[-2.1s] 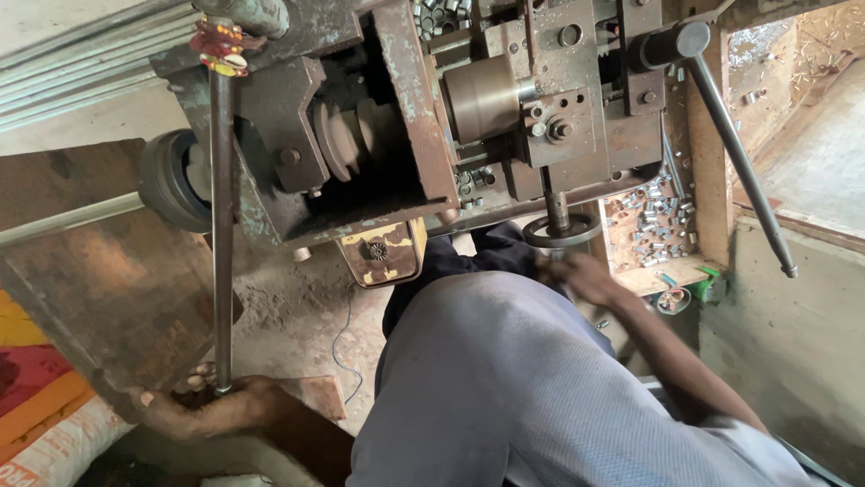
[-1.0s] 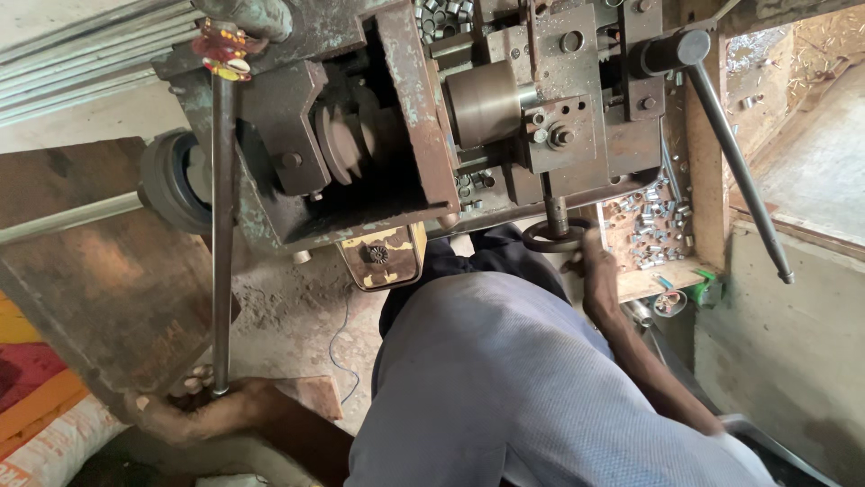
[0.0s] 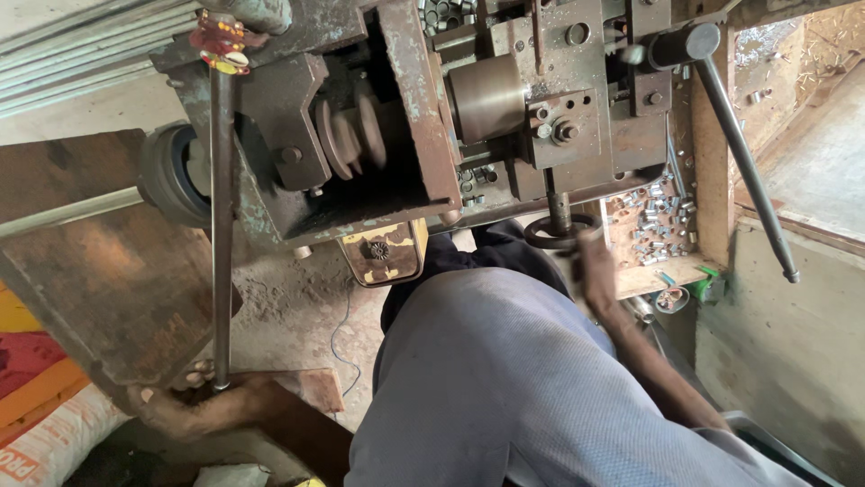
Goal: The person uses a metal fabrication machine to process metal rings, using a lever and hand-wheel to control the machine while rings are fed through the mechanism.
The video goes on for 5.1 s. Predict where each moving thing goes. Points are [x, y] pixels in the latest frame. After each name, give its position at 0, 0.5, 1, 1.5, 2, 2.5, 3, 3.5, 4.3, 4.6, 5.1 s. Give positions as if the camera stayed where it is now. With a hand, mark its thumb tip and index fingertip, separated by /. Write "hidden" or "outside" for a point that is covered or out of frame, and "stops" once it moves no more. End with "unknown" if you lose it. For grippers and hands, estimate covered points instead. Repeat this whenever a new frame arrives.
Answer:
left hand: [202, 370]/[154, 395] [197, 367]/[144, 395] [194, 378]/[150, 400] [189, 381]/[142, 392] [191, 385]/[142, 397] [204, 392]/[153, 395] [193, 370]/[146, 397] stops
right hand: [583, 235]/[567, 252] [567, 255]/[554, 261] [530, 247]/[531, 239] [553, 243]/[545, 253] [622, 213]/[601, 249] [590, 226]/[572, 236] [564, 259]/[551, 262] [530, 251]/[530, 247] [625, 216]/[594, 245] [626, 210]/[594, 244] [552, 237]/[543, 253]

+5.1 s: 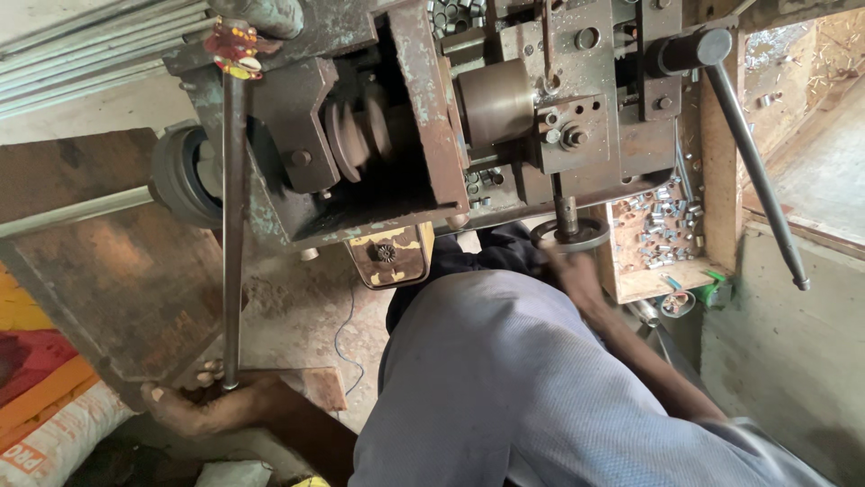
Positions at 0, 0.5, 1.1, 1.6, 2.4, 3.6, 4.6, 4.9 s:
right hand: [559, 240]/[550, 256] [552, 270]/[539, 261] [568, 257]/[566, 242] [603, 229]/[578, 234] [633, 215]/[600, 248] [556, 260]/[542, 263] [630, 214]/[593, 236] [632, 216]/[592, 241]

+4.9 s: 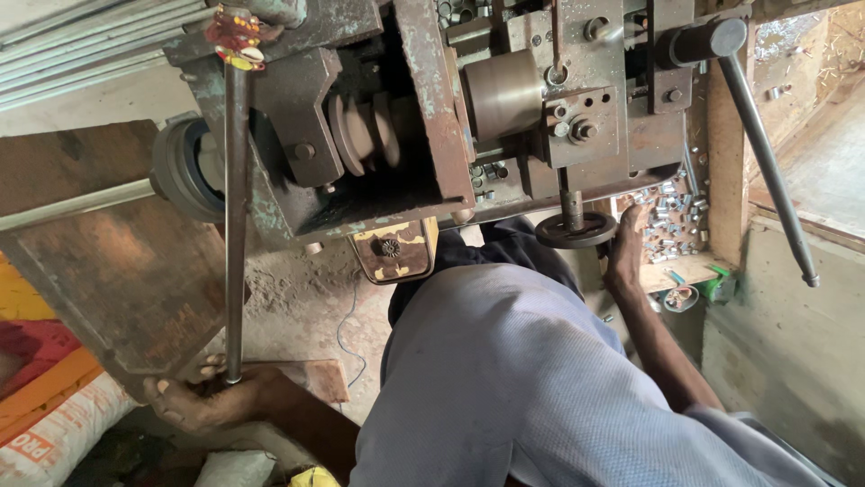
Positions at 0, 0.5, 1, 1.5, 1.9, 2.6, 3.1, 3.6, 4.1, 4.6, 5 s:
left hand: [203, 364]/[166, 386] [202, 362]/[158, 384] [211, 365]/[166, 391] [209, 360]/[160, 390] [196, 370]/[153, 390] [204, 363]/[157, 391] [204, 363]/[159, 385] [216, 361]/[172, 387] [198, 374]/[146, 391] [198, 373]/[149, 387] [202, 365]/[157, 386]
right hand: [640, 211]/[599, 236] [589, 238]/[579, 247] [554, 231]/[552, 231] [565, 239]/[559, 227] [637, 217]/[595, 226] [647, 209]/[598, 228] [594, 243]/[585, 244] [565, 237]/[549, 227] [566, 240]/[558, 230] [638, 211]/[597, 227] [642, 204]/[613, 243]

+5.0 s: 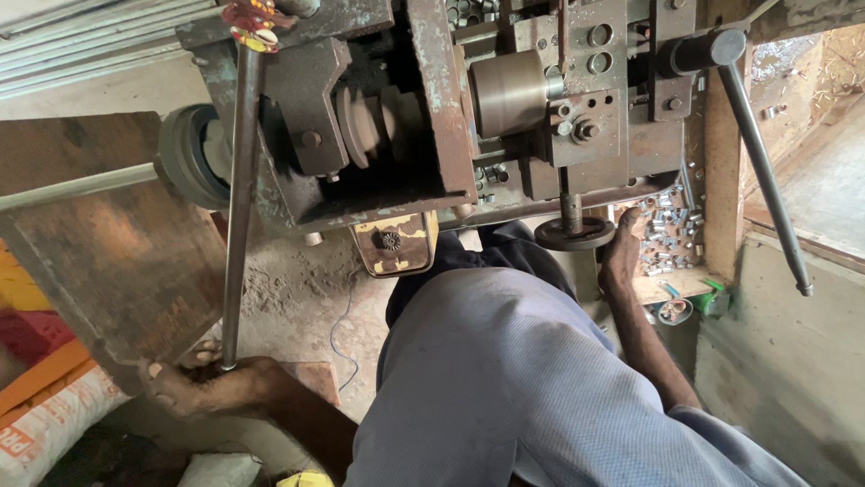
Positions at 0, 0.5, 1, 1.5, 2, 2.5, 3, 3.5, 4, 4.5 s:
left hand: [203, 351]/[159, 369] [209, 353]/[161, 368] [203, 350]/[165, 372] [202, 354]/[162, 374] [215, 350]/[160, 374] [197, 354]/[180, 358] [194, 352]/[155, 369] [206, 353]/[171, 370] [216, 348]/[165, 373] [197, 356]/[159, 372]
right hand: [637, 210]/[609, 249] [543, 240]/[541, 239] [540, 251]/[536, 251] [575, 256]/[563, 253] [619, 232]/[589, 240] [634, 216]/[597, 242] [541, 241]/[540, 241] [539, 249]/[539, 256] [578, 260]/[565, 265] [608, 232]/[582, 242]

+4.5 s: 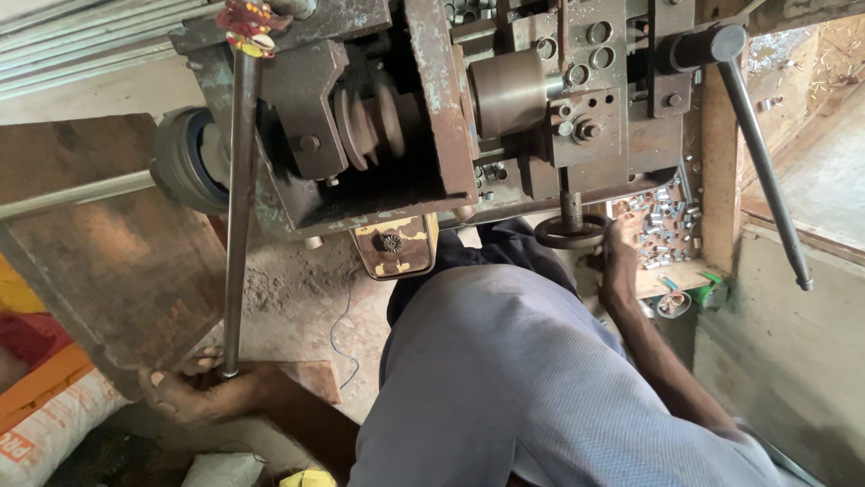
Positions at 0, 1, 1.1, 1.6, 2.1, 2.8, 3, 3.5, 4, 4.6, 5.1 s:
long steel lever with red-yellow decoration: [238, 207] [236, 208] [234, 203] [239, 205] [239, 207] [236, 209] [236, 210] [238, 210] [228, 217] [248, 225] [239, 216]
left hand: [195, 360]/[157, 377] [193, 381]/[161, 370] [167, 380]/[161, 355] [208, 358]/[168, 380] [159, 382]/[161, 354] [204, 367]/[153, 379] [210, 385]/[166, 375] [181, 396]/[160, 365] [177, 381]/[139, 381] [188, 365]/[146, 385] [174, 385]/[145, 375]
right hand: [609, 227]/[582, 238] [564, 236]/[554, 243] [538, 247]/[533, 235] [552, 238]/[543, 237] [591, 246]/[581, 232] [644, 213]/[609, 239] [645, 209]/[614, 239] [601, 228]/[580, 242] [572, 259]/[558, 266] [576, 261]/[566, 263] [613, 228]/[587, 233]

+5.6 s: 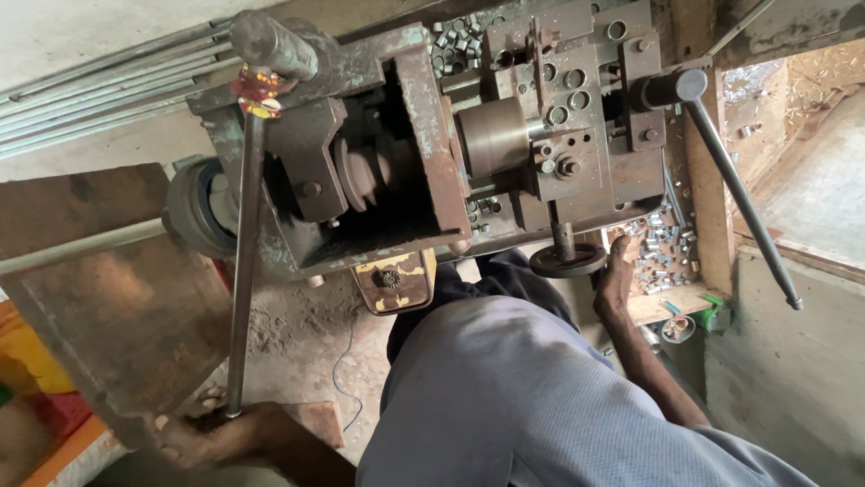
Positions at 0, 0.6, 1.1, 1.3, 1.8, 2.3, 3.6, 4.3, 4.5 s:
left hand: [198, 410]/[159, 419] [193, 415]/[160, 435] [204, 412]/[163, 421] [203, 404]/[178, 411] [210, 406]/[168, 428] [176, 437]/[155, 409] [176, 430]/[158, 410] [188, 432]/[167, 416] [171, 429]/[154, 410]
right hand: [628, 241]/[596, 272] [546, 275]/[533, 283] [542, 277]/[542, 280] [569, 275]/[569, 268] [560, 288]/[552, 281] [577, 271]/[567, 280] [562, 267]/[554, 272] [545, 276]/[542, 272] [579, 285]/[569, 290]

